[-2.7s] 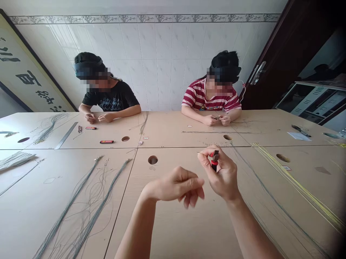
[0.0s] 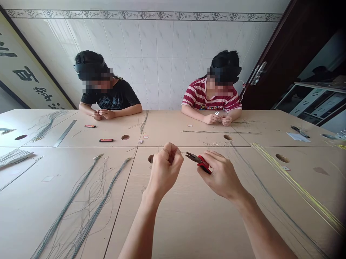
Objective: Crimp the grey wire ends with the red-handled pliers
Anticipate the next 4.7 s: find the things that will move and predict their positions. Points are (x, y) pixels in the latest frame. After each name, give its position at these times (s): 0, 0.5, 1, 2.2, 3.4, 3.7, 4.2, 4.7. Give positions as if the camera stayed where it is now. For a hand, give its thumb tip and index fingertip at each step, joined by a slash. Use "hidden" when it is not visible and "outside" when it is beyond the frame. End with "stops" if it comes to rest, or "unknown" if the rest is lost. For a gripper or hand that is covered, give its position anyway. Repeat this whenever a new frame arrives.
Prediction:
red-handled pliers: (200, 161) (200, 162) (201, 162) (206, 173) (213, 182) (209, 185) (217, 186) (239, 173)
thin grey wire: (182, 155) (183, 154) (184, 155) (186, 169) (193, 173) (196, 175) (202, 178) (221, 170)
left hand: (176, 155)/(175, 160) (177, 157)/(176, 162) (180, 156)/(180, 162) (188, 148)/(182, 158) (179, 150)/(179, 154) (183, 154)/(183, 159) (191, 156)/(191, 162) (204, 155)/(212, 162)
right hand: (202, 164)/(204, 168) (203, 164)/(207, 170) (204, 164)/(209, 170) (208, 172)/(210, 176) (204, 178)/(203, 174) (201, 179)/(197, 178) (209, 180)/(207, 184) (227, 167)/(224, 172)

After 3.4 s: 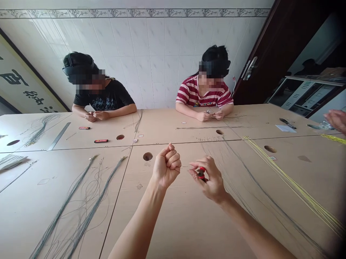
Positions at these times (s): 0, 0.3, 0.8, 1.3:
red-handled pliers: (200, 173) (196, 176) (203, 176) (223, 164)
thin grey wire: (183, 167) (185, 169) (190, 171) (207, 162)
left hand: (169, 146)/(168, 150) (173, 149)/(172, 154) (181, 151)/(180, 156) (192, 149)/(198, 155)
right hand: (193, 170)/(191, 167) (189, 172)/(185, 170) (196, 172)/(194, 175) (212, 158)/(210, 164)

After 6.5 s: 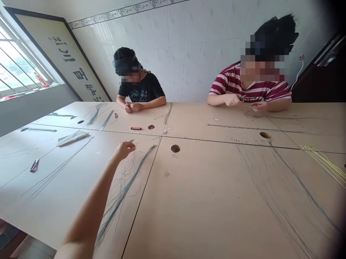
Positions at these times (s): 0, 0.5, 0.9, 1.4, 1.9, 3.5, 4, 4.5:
red-handled pliers: hidden hidden hidden (170, 147) (169, 148) (206, 121) (234, 112) (242, 109)
thin grey wire: hidden hidden (135, 162) (134, 157) (143, 153) (158, 163) (214, 187) (224, 187)
left hand: (136, 146)/(134, 147) (147, 147)/(147, 145) (148, 139)/(148, 139) (146, 131)/(146, 134) (149, 137)/(147, 139) unknown

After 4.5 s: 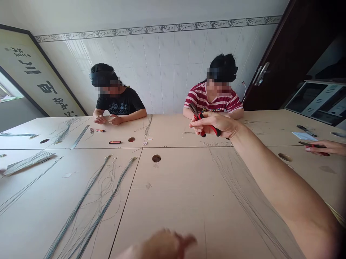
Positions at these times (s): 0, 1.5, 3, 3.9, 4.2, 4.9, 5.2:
red-handled pliers: (200, 120) (195, 151) (200, 150) (205, 147) (203, 149) (202, 151) (199, 153)
thin grey wire: (197, 187) (186, 191) (188, 190) (187, 187) (188, 188) stops
left hand: outside/(196, 249) (181, 154)/(178, 151) (186, 155)/(185, 164) (182, 147)/(184, 154) (187, 147)/(191, 155) (190, 150)/(193, 158) (178, 150)/(185, 146)
right hand: (190, 124)/(195, 126) (184, 154)/(183, 157) (189, 151)/(191, 158) (193, 146)/(192, 149) (191, 150)/(193, 153) (192, 150)/(193, 154) (192, 152)/(194, 157)

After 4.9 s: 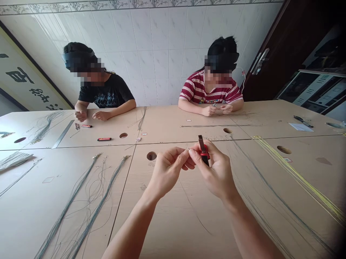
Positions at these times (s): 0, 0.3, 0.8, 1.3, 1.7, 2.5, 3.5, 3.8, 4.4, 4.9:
red-handled pliers: (204, 152) (200, 154) (197, 157) (196, 159) (201, 156) (200, 159) stops
left hand: (190, 151)/(193, 160) (175, 151)/(183, 146) (185, 159)/(190, 158) (183, 159)/(185, 162) (183, 153)/(182, 158) (183, 159)/(186, 160) (183, 161)/(183, 165) (183, 160)/(182, 165) (182, 158)/(183, 159) (183, 160)/(184, 163)
right hand: (192, 151)/(193, 156) (192, 153)/(194, 158) (190, 157)/(196, 163) (189, 159)/(196, 166) (191, 157)/(193, 162) (192, 159)/(199, 166) stops

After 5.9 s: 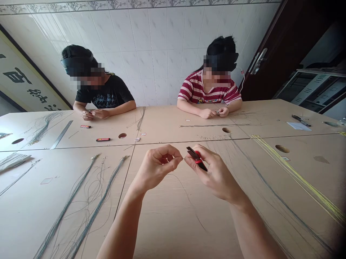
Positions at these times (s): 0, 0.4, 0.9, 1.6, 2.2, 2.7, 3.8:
red-handled pliers: (197, 158) (197, 157) (197, 155) (210, 151) (220, 151) (209, 153) (221, 152)
thin grey wire: (188, 198) (188, 197) (188, 198) (194, 204) (194, 214) (165, 163) (196, 169)
left hand: (180, 159)/(178, 165) (179, 157)/(179, 163) (183, 158)/(183, 160) (190, 165)/(191, 157) (198, 171)/(193, 199) unknown
right hand: (188, 159)/(197, 166) (187, 157)/(194, 164) (187, 156)/(193, 162) (197, 151)/(201, 158) (213, 141)/(213, 146) (201, 144)/(205, 151) (213, 145)/(217, 154)

